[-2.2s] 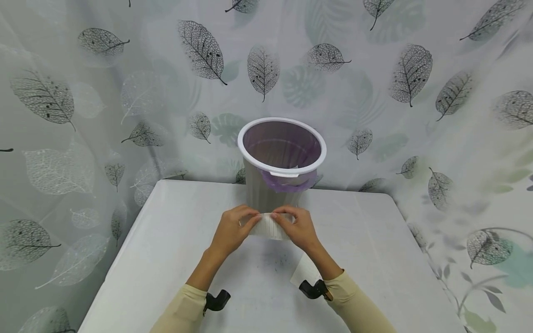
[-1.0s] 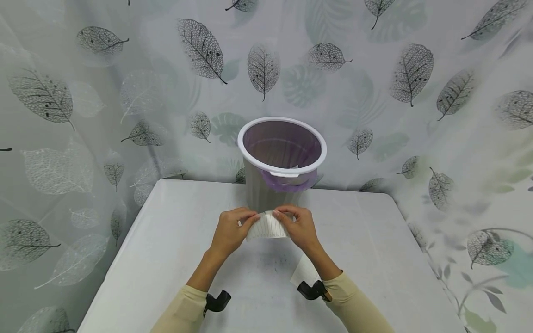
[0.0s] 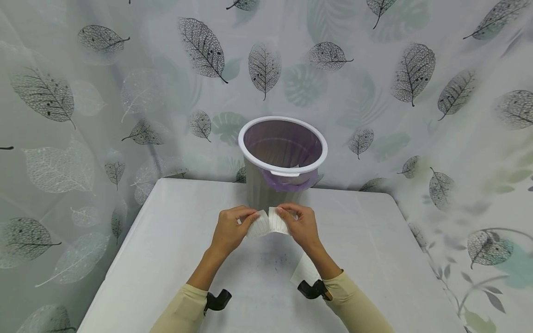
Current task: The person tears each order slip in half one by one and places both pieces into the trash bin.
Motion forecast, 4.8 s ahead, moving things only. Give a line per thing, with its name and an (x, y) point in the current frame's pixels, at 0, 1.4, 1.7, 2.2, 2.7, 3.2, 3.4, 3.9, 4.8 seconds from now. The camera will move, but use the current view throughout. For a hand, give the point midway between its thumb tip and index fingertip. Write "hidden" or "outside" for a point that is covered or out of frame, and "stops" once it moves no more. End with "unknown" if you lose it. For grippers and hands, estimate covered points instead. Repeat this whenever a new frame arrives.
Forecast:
white paper order slip: (271, 223) (283, 220) (287, 218) (295, 193) (295, 162) (296, 146) (296, 147) (297, 149) hidden
left hand: (262, 215) (258, 214) (255, 212) (255, 183) (271, 146) (274, 134) (274, 135) (275, 139) (269, 143)
right hand: (279, 210) (287, 207) (291, 205) (301, 180) (305, 149) (305, 132) (304, 134) (303, 137) (308, 141)

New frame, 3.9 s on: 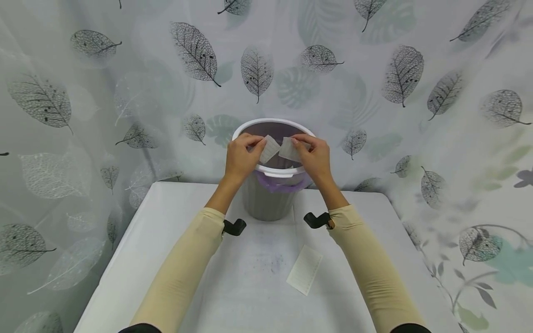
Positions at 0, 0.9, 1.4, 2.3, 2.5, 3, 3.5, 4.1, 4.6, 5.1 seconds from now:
white paper order slip: (305, 270) (305, 270) (305, 270) (305, 270) (302, 268) (301, 268) (286, 267) (270, 253) (266, 235) (265, 232)
left hand: (267, 140) (261, 145) (267, 186) (279, 257) (281, 265) (280, 266) (281, 258) (271, 244) (271, 230) (273, 228)
right hand: (295, 138) (299, 142) (307, 180) (304, 239) (306, 247) (306, 252) (296, 256) (284, 240) (274, 229) (273, 225)

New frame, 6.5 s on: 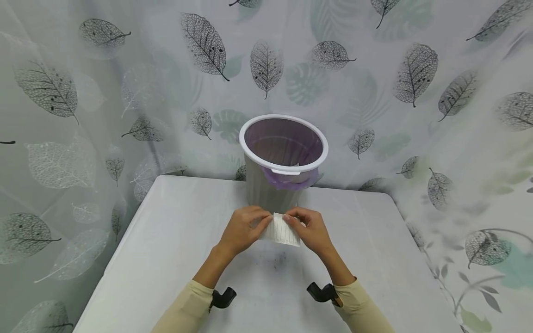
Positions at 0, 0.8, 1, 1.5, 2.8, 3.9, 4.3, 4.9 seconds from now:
white paper order slip: (280, 229) (275, 226) (276, 225) (274, 224) (273, 219) (280, 218) (285, 216) (292, 214)
left hand: (274, 219) (271, 215) (271, 215) (269, 214) (266, 210) (263, 208) (261, 207) (255, 202)
right hand: (286, 218) (287, 215) (287, 214) (287, 213) (286, 208) (289, 207) (292, 206) (297, 202)

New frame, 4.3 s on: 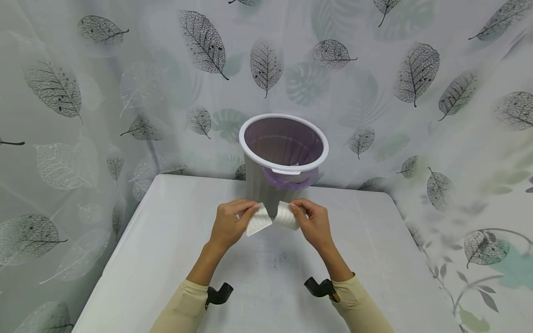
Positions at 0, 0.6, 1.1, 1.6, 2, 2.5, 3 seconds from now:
white paper order slip: (286, 216) (292, 214) (298, 175) (293, 157) (294, 156) (291, 145) (289, 150)
left hand: (262, 208) (256, 202) (263, 166) (264, 143) (264, 139) (270, 131) (272, 131)
right hand: (292, 207) (298, 202) (306, 164) (303, 145) (304, 143) (299, 134) (296, 141)

